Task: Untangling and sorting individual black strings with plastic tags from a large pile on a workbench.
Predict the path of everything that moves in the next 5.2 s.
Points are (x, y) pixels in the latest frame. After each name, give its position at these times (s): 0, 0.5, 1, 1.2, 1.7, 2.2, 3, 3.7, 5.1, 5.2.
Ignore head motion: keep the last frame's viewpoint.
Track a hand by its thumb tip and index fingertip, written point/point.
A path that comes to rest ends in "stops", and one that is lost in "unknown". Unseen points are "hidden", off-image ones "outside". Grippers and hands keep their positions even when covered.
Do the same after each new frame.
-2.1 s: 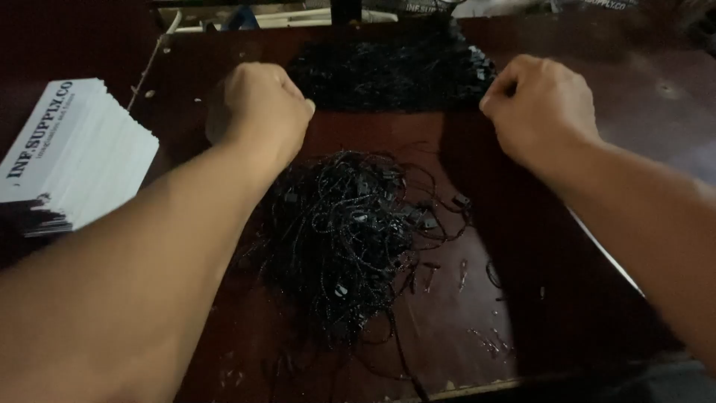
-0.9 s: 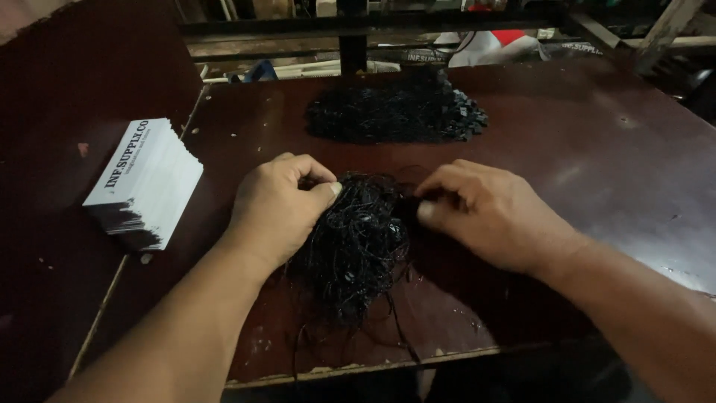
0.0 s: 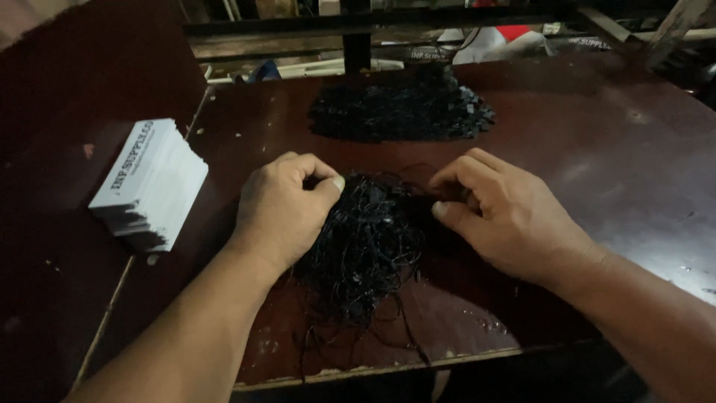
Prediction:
black string with plastic tag: hidden (425, 211) (438, 175) (427, 134) (426, 126) (404, 141) (401, 140) hidden hidden hidden
left hand: (338, 181)/(338, 194) (337, 178)/(339, 192) (349, 134)/(345, 145) (447, 154)/(451, 138) (335, 140)/(346, 153) (325, 135)/(322, 144) (322, 142)/(321, 146) (349, 185)/(341, 191) (357, 186)/(343, 193) (357, 187)/(343, 193)
right hand: (440, 209)/(435, 188) (438, 214)/(445, 215) (468, 162)/(453, 162) (426, 108)/(416, 106) (516, 108)/(510, 101) (490, 144)/(479, 138) (485, 149)/(479, 124) (426, 221)/(425, 212) (447, 203)/(431, 193) (444, 204)/(435, 192)

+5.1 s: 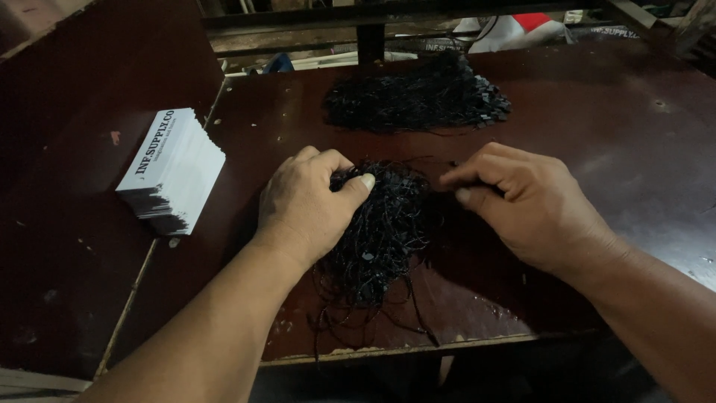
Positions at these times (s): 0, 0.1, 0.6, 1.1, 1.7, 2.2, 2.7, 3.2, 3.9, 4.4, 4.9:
black string with plastic tag: (434, 188) (434, 188) (435, 166) (466, 112) (431, 128) (417, 136) (407, 136) (376, 130) (406, 131) (415, 129) hidden
left hand: (369, 175)/(356, 183) (369, 177)/(356, 182) (414, 143)/(391, 111) (397, 142)/(398, 160) (345, 130)/(344, 158) (337, 139)/(333, 161) (332, 131)/(332, 148) (303, 121)/(308, 135) (335, 125)/(333, 143) (340, 121)/(344, 135) (396, 108)/(384, 136)
right hand: (460, 193)/(443, 183) (456, 194)/(448, 182) (466, 167)/(454, 158) (537, 74)/(553, 81) (517, 130)/(521, 124) (502, 140)/(501, 144) (482, 136)/(482, 145) (448, 130)/(446, 133) (481, 126)/(483, 136) (492, 114)/(489, 119) (518, 99)/(508, 105)

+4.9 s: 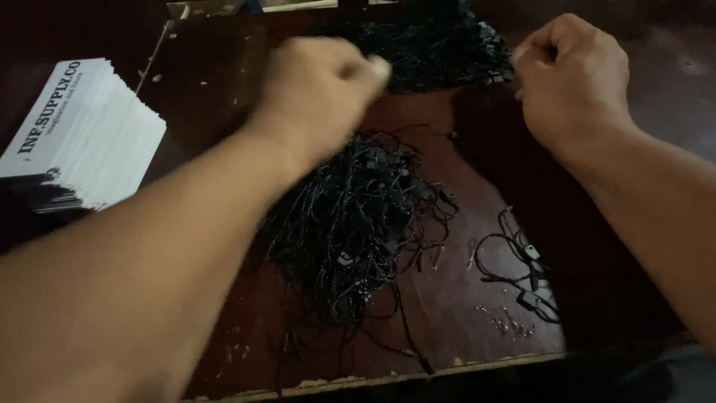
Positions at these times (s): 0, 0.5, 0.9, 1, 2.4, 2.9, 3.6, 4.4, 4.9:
black string with plastic tag: hidden hidden hidden hidden (444, 143) (456, 137) (477, 30) (401, 88) hidden
left hand: (382, 63)/(367, 100) (338, 94)/(328, 124) (348, 150)/(332, 150) (345, 154)/(332, 155) (240, 31)/(230, 49) (307, 47)/(301, 61) (452, 59)/(450, 71) (313, 78)/(309, 92) (344, 143)/(332, 144)
right hand: (532, 53)/(519, 61) (498, 98)/(493, 102) (458, 170)/(466, 160) (462, 155)/(456, 150) (472, 141)/(477, 144) (482, 90)/(488, 99) unknown

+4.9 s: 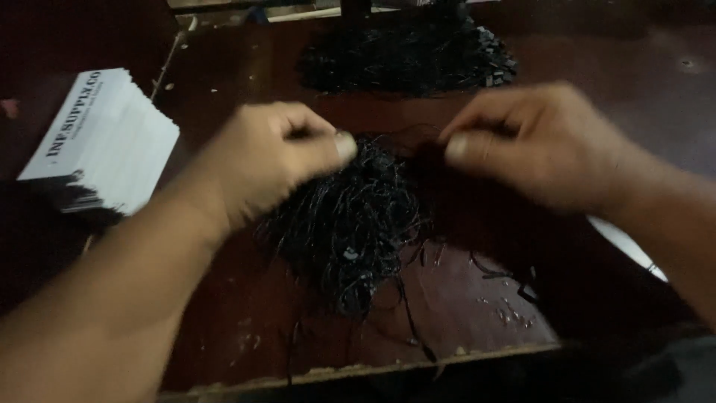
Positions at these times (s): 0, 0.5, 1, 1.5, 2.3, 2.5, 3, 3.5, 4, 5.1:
black string with plastic tag: hidden (415, 182) (432, 141) (471, 114) (533, 66) (473, 101) (440, 50) (410, 90) (401, 93) hidden
tangled pile of black strings: (345, 221) (356, 213) (355, 223) (361, 218) (359, 206) (354, 208) (354, 208) (354, 208) (354, 208) (367, 201)
left hand: (349, 143)/(338, 146) (359, 145)/(354, 150) (395, 115)/(377, 70) (392, 118)/(395, 124) (334, 157)/(378, 139) (404, 117)/(379, 24) (350, 64)/(355, 79) (306, 100)/(298, 120) (288, 96)/(308, 103) (370, 188)/(353, 144)
right hand: (454, 152)/(445, 146) (430, 200)/(424, 176) (463, 128)/(464, 136) (525, 41)/(507, 51) outside (528, 30)/(519, 28) (540, 15)/(548, 25) (518, 77)/(520, 83) (498, 94)/(497, 98) (452, 192)/(445, 166)

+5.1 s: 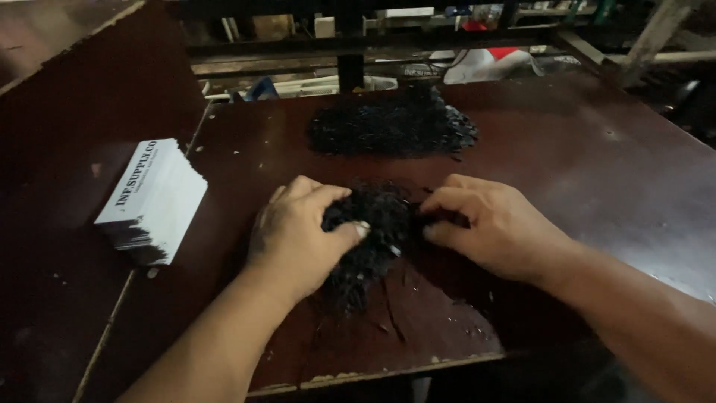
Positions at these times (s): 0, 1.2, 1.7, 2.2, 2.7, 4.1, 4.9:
black string with plastic tag: hidden (425, 187) (418, 187) (422, 192) (417, 191) (406, 183) (405, 195)
tangled pile of black strings: (361, 241) (359, 236) (360, 236) (360, 237) (360, 236) (355, 255) (355, 255)
left hand: (364, 230)/(350, 196) (360, 211)/(349, 191) (361, 209)/(348, 191) (360, 209)/(349, 191) (361, 210)/(349, 192) (402, 191)/(405, 162) (400, 204)/(399, 214)
right hand: (430, 233)/(424, 213) (455, 181)/(438, 175) (442, 183)/(435, 188) (448, 187)/(428, 186) (440, 190)/(443, 188) (410, 185)/(400, 178) (412, 197)/(408, 200)

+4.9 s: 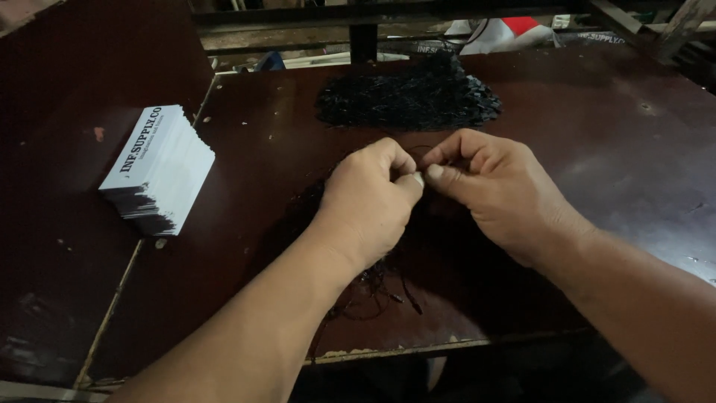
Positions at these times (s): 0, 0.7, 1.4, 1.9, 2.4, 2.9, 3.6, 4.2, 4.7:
black string with plastic tag: (422, 168) (416, 167) (457, 119) (437, 148) (446, 131) (441, 157) (443, 156) (427, 154) (456, 130)
left hand: (416, 177)/(414, 187) (413, 173)/(415, 192) (420, 127)/(409, 144) (362, 138)/(376, 130) (423, 138)/(422, 163) (441, 140)/(438, 168) (437, 142)/(439, 165) (370, 134)/(371, 118) (418, 148)/(418, 163)
right hand: (429, 170)/(424, 173) (432, 183)/(420, 168) (499, 93)/(495, 98) (479, 147)/(483, 166) (467, 132)/(470, 131) (430, 167)/(414, 147) (422, 165)/(418, 163) (459, 152)/(465, 164) (502, 113)/(494, 110)

